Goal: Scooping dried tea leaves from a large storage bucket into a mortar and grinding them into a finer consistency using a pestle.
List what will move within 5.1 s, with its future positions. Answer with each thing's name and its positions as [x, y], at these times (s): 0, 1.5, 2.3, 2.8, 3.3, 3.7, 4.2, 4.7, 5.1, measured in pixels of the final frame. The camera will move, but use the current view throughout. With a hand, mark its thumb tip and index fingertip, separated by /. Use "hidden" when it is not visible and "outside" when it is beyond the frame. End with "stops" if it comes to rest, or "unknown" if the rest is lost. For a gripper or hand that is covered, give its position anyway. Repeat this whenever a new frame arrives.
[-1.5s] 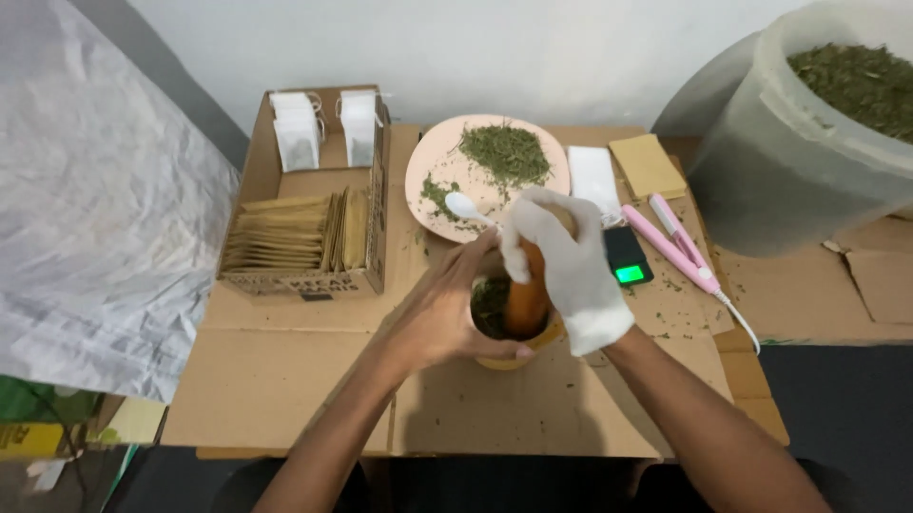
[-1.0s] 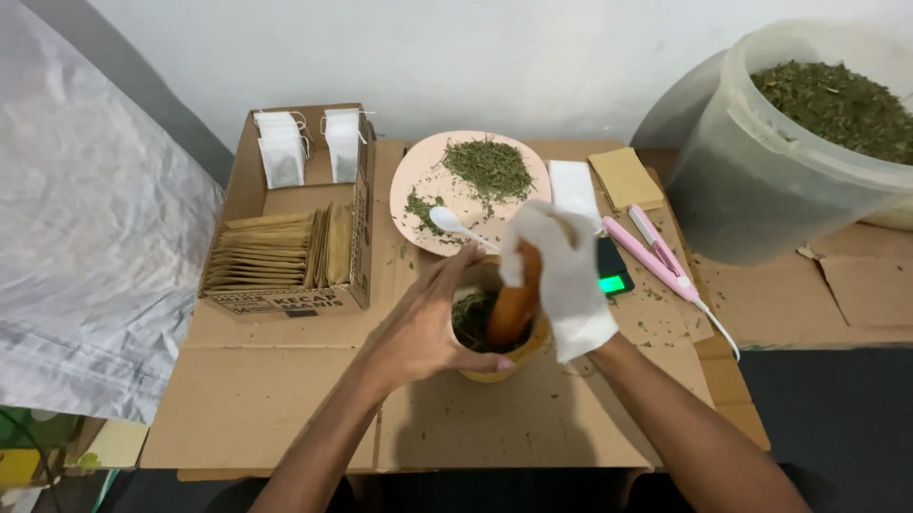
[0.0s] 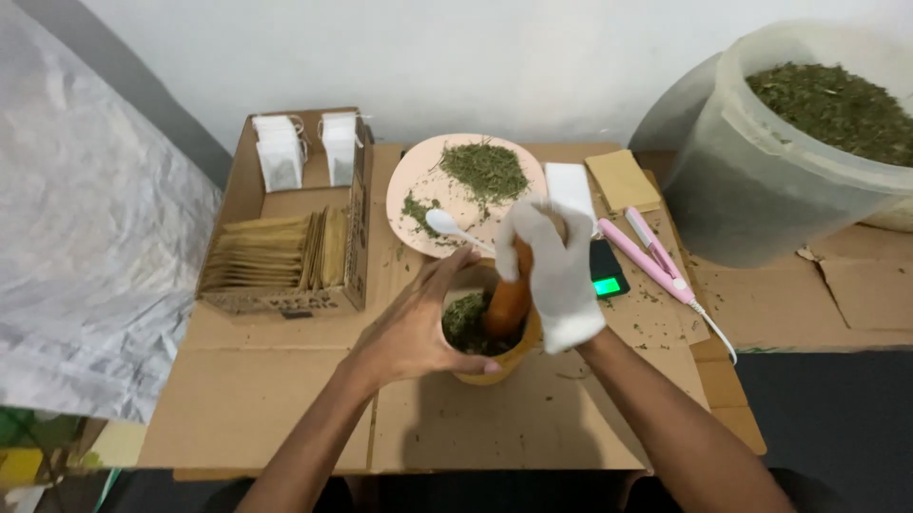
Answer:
wooden pestle: [518, 282] [499, 292] [491, 274] [516, 298] [509, 301] [501, 304] [518, 284] [537, 296] [519, 294]
left hand: [496, 381]/[466, 249] [506, 398]/[480, 260] [525, 376]/[470, 263] [488, 393]/[485, 274] [504, 386]/[491, 263] [499, 384]/[484, 259] [505, 387]/[485, 260] [507, 388]/[489, 256] [503, 381]/[483, 255]
right hand: [509, 203]/[500, 256] [481, 221]/[477, 275] [465, 200]/[466, 247] [497, 233]/[497, 291] [483, 238]/[480, 289] [484, 244]/[480, 296] [511, 213]/[501, 269] [518, 247]/[508, 289] [514, 230]/[504, 273]

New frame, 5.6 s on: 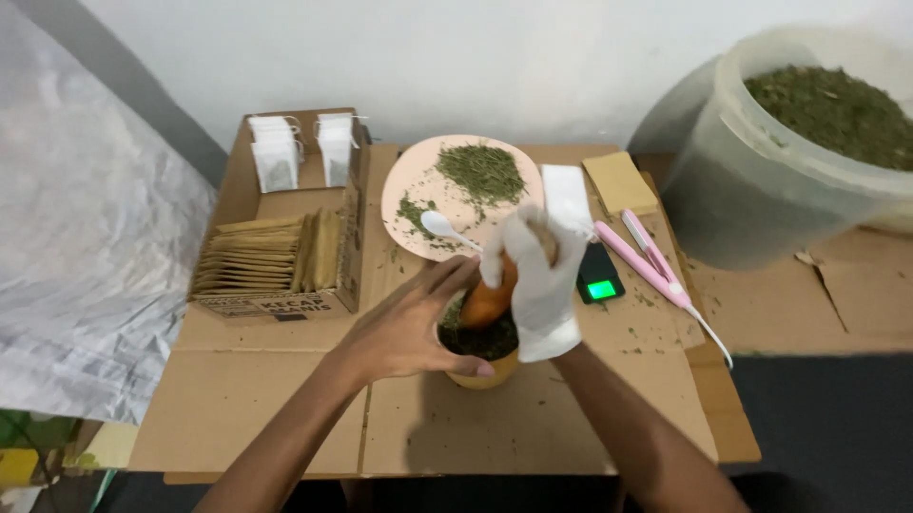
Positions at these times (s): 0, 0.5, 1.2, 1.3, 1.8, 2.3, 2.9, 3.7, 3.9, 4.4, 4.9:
wooden pestle: [502, 281] [492, 296] [499, 302] [481, 310] [477, 312] [479, 307] [484, 298] [468, 304] [477, 301] [494, 291] [483, 295]
right hand: [500, 213]/[495, 255] [462, 250]/[463, 296] [483, 240]/[477, 286] [463, 254]/[457, 304] [448, 272]/[448, 300] [450, 253]/[452, 298] [461, 245]/[455, 277] [444, 242]/[439, 285] [450, 241]/[448, 281] [492, 208]/[482, 265] [483, 205]/[472, 262]

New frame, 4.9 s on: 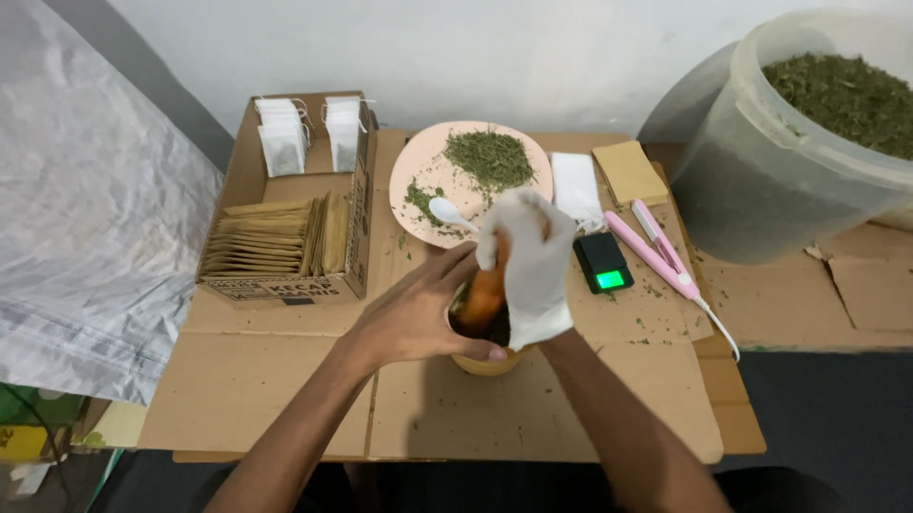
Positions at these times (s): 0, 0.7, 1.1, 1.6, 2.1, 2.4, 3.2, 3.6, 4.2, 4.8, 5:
wooden pestle: [495, 279] [506, 264] [502, 270] [504, 262] [508, 263] [536, 278] [510, 263] [521, 292] [484, 281] [478, 298] [519, 273]
right hand: [497, 189]/[485, 246] [471, 178]/[469, 210] [520, 190]/[496, 235] [495, 177]/[493, 226] [510, 174]/[498, 232] [568, 193]/[545, 230] [479, 184]/[482, 234] [533, 224]/[518, 270] [461, 230]/[460, 266] [432, 261]/[437, 271] [489, 224]/[485, 251]

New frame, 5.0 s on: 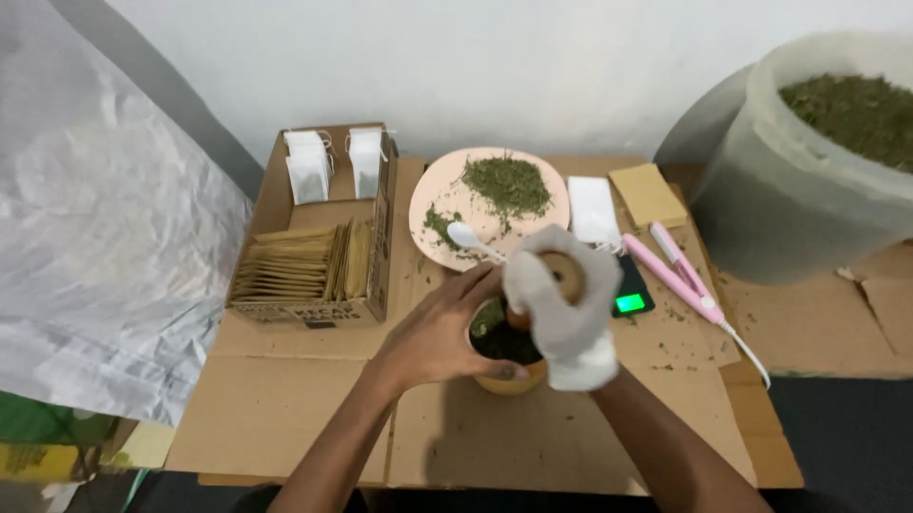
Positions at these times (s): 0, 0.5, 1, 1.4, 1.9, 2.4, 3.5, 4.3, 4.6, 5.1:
wooden pestle: [536, 298] [515, 288] [528, 290] [547, 285] [534, 297] [545, 305] [522, 299] [523, 290] [529, 289] [538, 289]
right hand: [506, 250]/[503, 276] [494, 221]/[494, 262] [515, 231]/[512, 271] [565, 210]/[547, 249] [514, 238]/[513, 283] [526, 243]/[523, 291] [496, 236]/[500, 253] [490, 234]/[490, 248] [529, 214]/[516, 268] [542, 216]/[532, 261]

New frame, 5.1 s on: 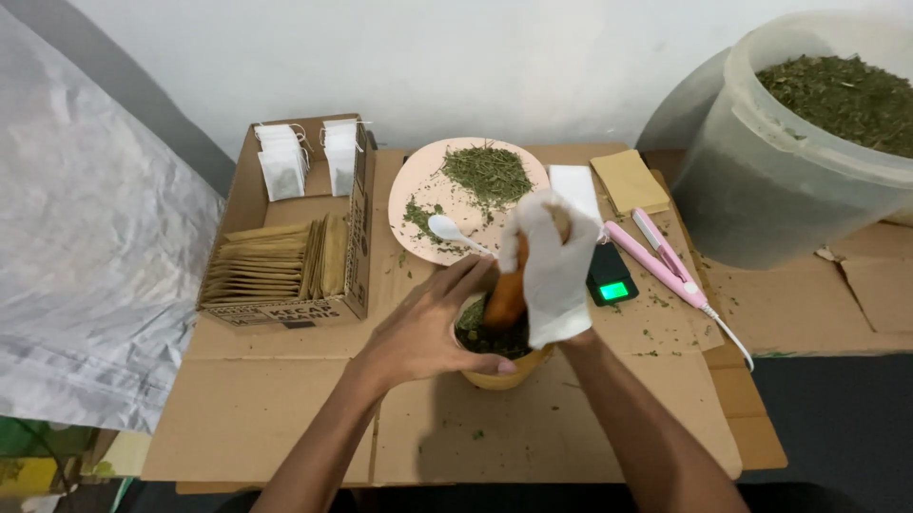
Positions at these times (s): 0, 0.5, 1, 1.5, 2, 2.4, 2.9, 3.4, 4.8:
wooden pestle: [518, 281] [508, 278] [505, 281] [531, 287] [514, 285] [501, 291] [492, 294] [500, 282] [519, 275]
left hand: [517, 385]/[490, 261] [517, 379]/[490, 260] [516, 376]/[493, 255] [512, 375]/[485, 254] [512, 373]/[492, 253] [511, 376]/[490, 259] [502, 367]/[491, 267] [506, 370]/[484, 256] [515, 377]/[487, 255]
right hand: [520, 206]/[511, 252] [500, 202]/[494, 239] [493, 212]/[484, 238] [502, 213]/[506, 275] [493, 225]/[485, 257] [494, 228]/[484, 262] [474, 235]/[468, 253] [517, 203]/[504, 247] [506, 193]/[502, 237]

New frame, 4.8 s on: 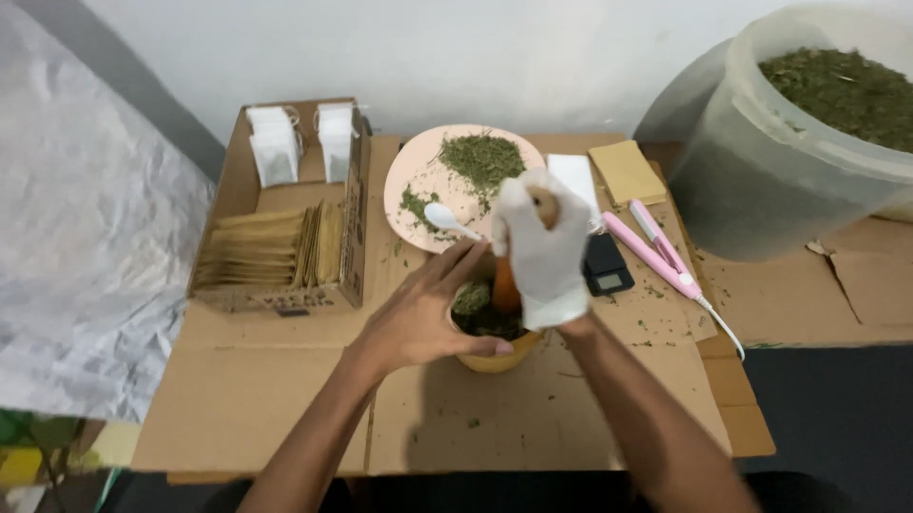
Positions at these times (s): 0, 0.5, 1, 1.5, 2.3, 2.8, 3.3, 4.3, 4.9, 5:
wooden pestle: [518, 264] [510, 269] [536, 269] [539, 261] [494, 259] [525, 269] [508, 261] [501, 260] [518, 257] [507, 258]
right hand: [506, 180]/[501, 225] [466, 209]/[467, 230] [517, 188]/[510, 243] [549, 184]/[528, 238] [458, 200]/[462, 236] [513, 184]/[512, 231] [512, 175]/[497, 214] [484, 183]/[479, 229] [517, 172]/[511, 219] [505, 164]/[502, 219]

